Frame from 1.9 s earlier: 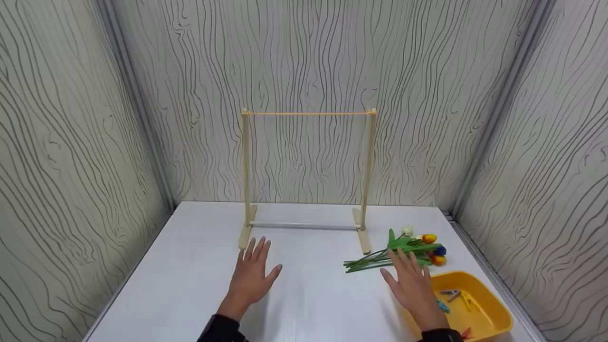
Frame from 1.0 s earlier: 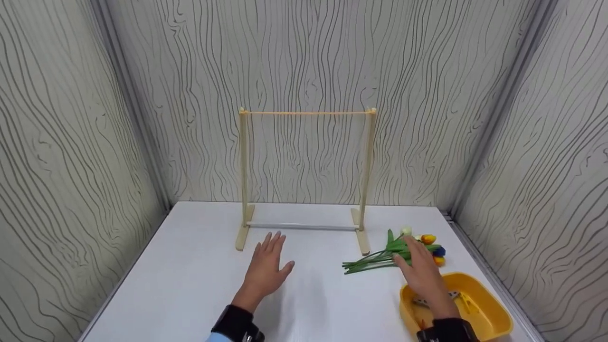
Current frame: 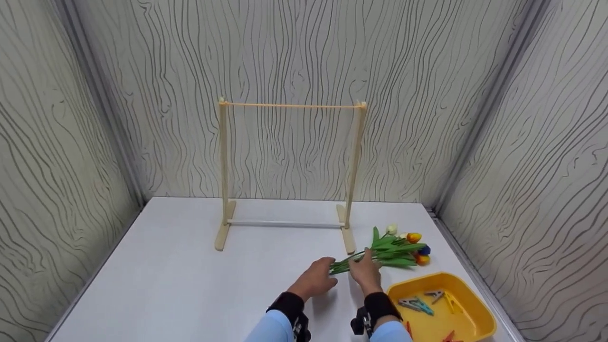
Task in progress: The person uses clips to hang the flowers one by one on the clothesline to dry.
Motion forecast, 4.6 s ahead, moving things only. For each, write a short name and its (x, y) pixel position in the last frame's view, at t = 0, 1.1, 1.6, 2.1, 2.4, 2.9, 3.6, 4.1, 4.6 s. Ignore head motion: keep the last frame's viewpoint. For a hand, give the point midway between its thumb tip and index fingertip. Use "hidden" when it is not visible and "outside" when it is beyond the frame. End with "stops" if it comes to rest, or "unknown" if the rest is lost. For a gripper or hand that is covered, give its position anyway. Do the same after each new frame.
bunch of tulips: (388, 252) (390, 255) (379, 251) (376, 248) (369, 240) (338, 241) (275, 266) (260, 271) (256, 272)
pink tulip: hidden hidden hidden (385, 244) (376, 232) (345, 229) (277, 255) (265, 261) (262, 262)
dark blue tulip: (401, 255) (404, 257) (391, 252) (390, 256) (384, 244) (351, 242) (284, 265) (271, 270) (269, 270)
left hand: (342, 278) (353, 291) (350, 292) (354, 295) (352, 287) (337, 263) (285, 286) (269, 296) (266, 295)
right hand: (367, 261) (369, 276) (367, 276) (362, 271) (358, 264) (330, 267) (278, 310) (272, 307) (277, 295)

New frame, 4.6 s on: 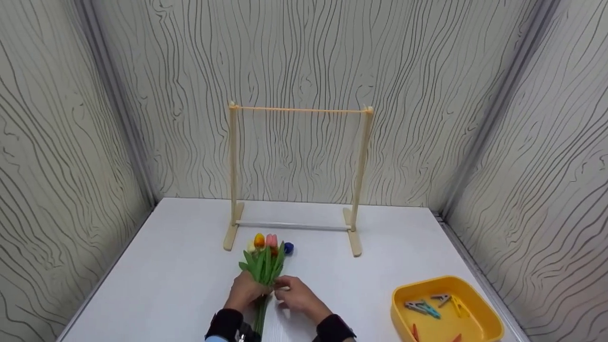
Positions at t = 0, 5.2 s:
left hand: (272, 296) (235, 213)
right hand: (283, 296) (371, 223)

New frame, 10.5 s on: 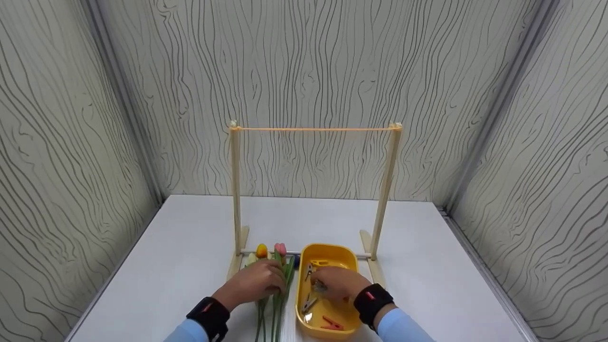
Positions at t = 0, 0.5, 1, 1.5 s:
pink tulip: (278, 271) (277, 262) (273, 235) (270, 216)
light blue clothespin: (318, 285) (320, 270) (322, 259) (316, 226)
left hand: (292, 298) (293, 265) (283, 241) (281, 222)
right hand: (323, 300) (323, 282) (325, 264) (327, 230)

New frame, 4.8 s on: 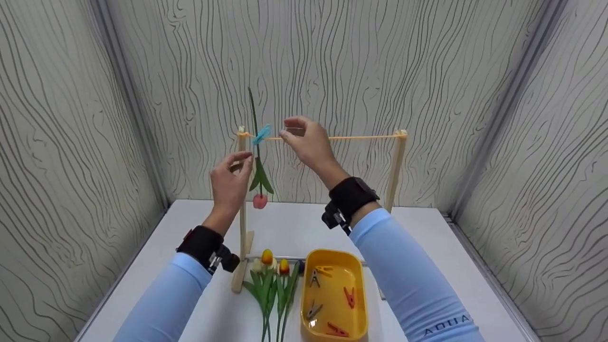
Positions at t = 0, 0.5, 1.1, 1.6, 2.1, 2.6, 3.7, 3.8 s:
dark blue tulip: (290, 295) (290, 295) (290, 295) (290, 295) (291, 298) (291, 298) (297, 244) (296, 240)
gray clothespin: (314, 310) (314, 310) (314, 310) (314, 310) (313, 313) (315, 309) (331, 246) (332, 243)
left hand: (260, 165) (276, 189) (296, 260) (301, 314) (296, 332) (299, 326) (307, 252) (306, 248)
right hand: (290, 137) (328, 180) (330, 260) (322, 303) (319, 314) (321, 312) (332, 255) (334, 251)

